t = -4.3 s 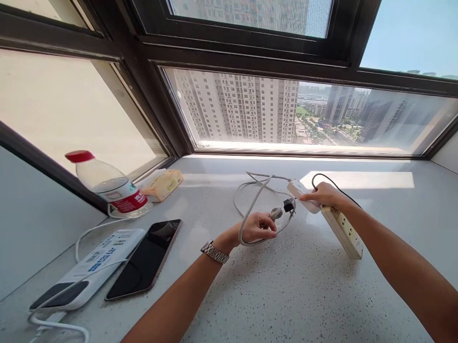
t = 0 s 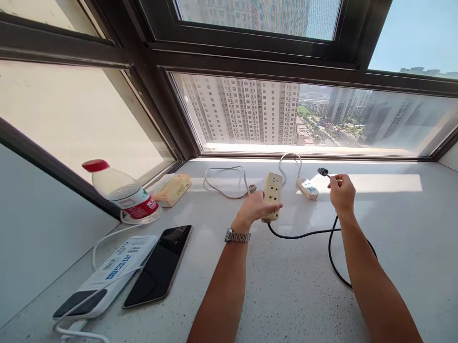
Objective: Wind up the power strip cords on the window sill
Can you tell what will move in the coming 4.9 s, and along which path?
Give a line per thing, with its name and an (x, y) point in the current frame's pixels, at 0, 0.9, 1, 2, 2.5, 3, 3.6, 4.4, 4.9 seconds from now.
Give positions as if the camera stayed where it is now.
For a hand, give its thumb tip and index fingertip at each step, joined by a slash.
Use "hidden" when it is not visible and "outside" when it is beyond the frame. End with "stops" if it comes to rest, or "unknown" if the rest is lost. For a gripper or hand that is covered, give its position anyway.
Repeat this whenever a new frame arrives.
cream power strip with black cord: (272, 196) (285, 208) (282, 209) (283, 214) (282, 215) (284, 220) (281, 204) (280, 207) (273, 204)
left hand: (283, 208)/(271, 200) (179, 156)/(204, 176) (140, 158)/(176, 169) (297, 185)/(293, 195) (287, 171)/(295, 190) (312, 189)/(300, 185) (339, 223)/(317, 217) (322, 206)/(323, 209) (108, 169)/(151, 209)
right hand: (331, 178)/(331, 180) (302, 220)/(306, 216) (318, 198)/(326, 205) (337, 170)/(338, 173) (334, 170)/(331, 170) (308, 181)/(306, 184) (354, 163)/(328, 166) (371, 162)/(336, 160) (255, 256)/(251, 251)

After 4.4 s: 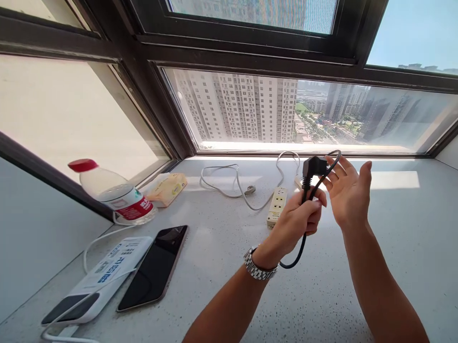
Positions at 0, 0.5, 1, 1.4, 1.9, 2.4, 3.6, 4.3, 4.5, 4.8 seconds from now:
cream power strip with black cord: (277, 207) (269, 204) (285, 207) (279, 216) (280, 214) (282, 216) (316, 205) (310, 198) (316, 189) (343, 186)
left hand: (321, 206)/(321, 208) (89, 168)/(136, 211) (98, 162)/(111, 223) (198, 169)/(204, 216) (232, 169)/(228, 210) (253, 162)/(249, 200) (301, 184)/(314, 193) (290, 190)/(321, 200) (303, 187)/(314, 197) (307, 190)/(309, 203)
right hand: (370, 160)/(335, 158) (253, 256)/(248, 251) (281, 242)/(275, 239) (284, 202)/(291, 200) (277, 203)/(291, 195) (278, 206)/(291, 197) (342, 197)/(315, 197) (316, 171)/(300, 194) (319, 171)/(308, 179) (346, 171)/(339, 177)

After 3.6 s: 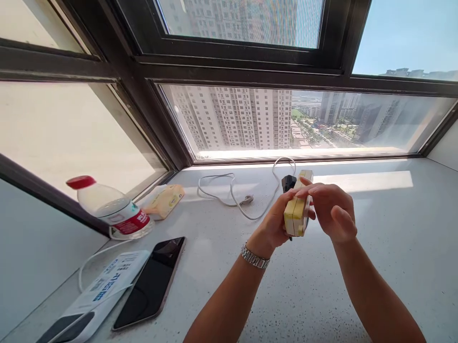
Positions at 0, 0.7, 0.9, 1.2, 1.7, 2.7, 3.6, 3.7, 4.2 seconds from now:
cream power strip with black cord: (298, 210) (297, 203) (306, 194) (334, 190) (401, 217) (405, 215) stops
small white power strip with grey cord: (302, 192) (302, 192) (302, 192) (302, 192) (302, 192) (305, 193) (320, 195) stops
left hand: (294, 189)/(308, 198) (283, 196)/(314, 204) (298, 192)/(309, 201) (302, 195)/(306, 208) (305, 208)/(305, 215) (262, 221)/(258, 229) (253, 217)/(247, 199) (255, 218)/(254, 205) (278, 211)/(278, 215)
right hand: (329, 201)/(307, 202) (309, 176)/(295, 199) (312, 176)/(303, 184) (339, 174)/(333, 180) (384, 202)/(394, 211) (312, 201)/(318, 194) (274, 226)/(273, 212) (268, 233)/(268, 214) (283, 219)/(281, 220)

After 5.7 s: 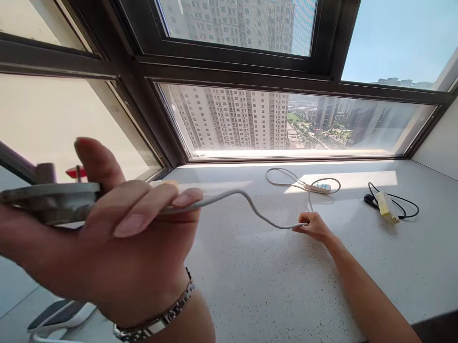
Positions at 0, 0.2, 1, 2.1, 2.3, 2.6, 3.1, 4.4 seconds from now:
small white power strip with grey cord: (318, 188) (317, 188) (318, 187) (317, 187) (318, 188) (318, 188) (317, 187) (331, 186)
right hand: (292, 225)/(304, 226) (292, 223)/(296, 231) (293, 217)/(288, 217) (297, 218)/(305, 228) (292, 222)/(294, 237) (284, 227)/(294, 242) (281, 229)/(287, 243) (297, 216)/(304, 225)

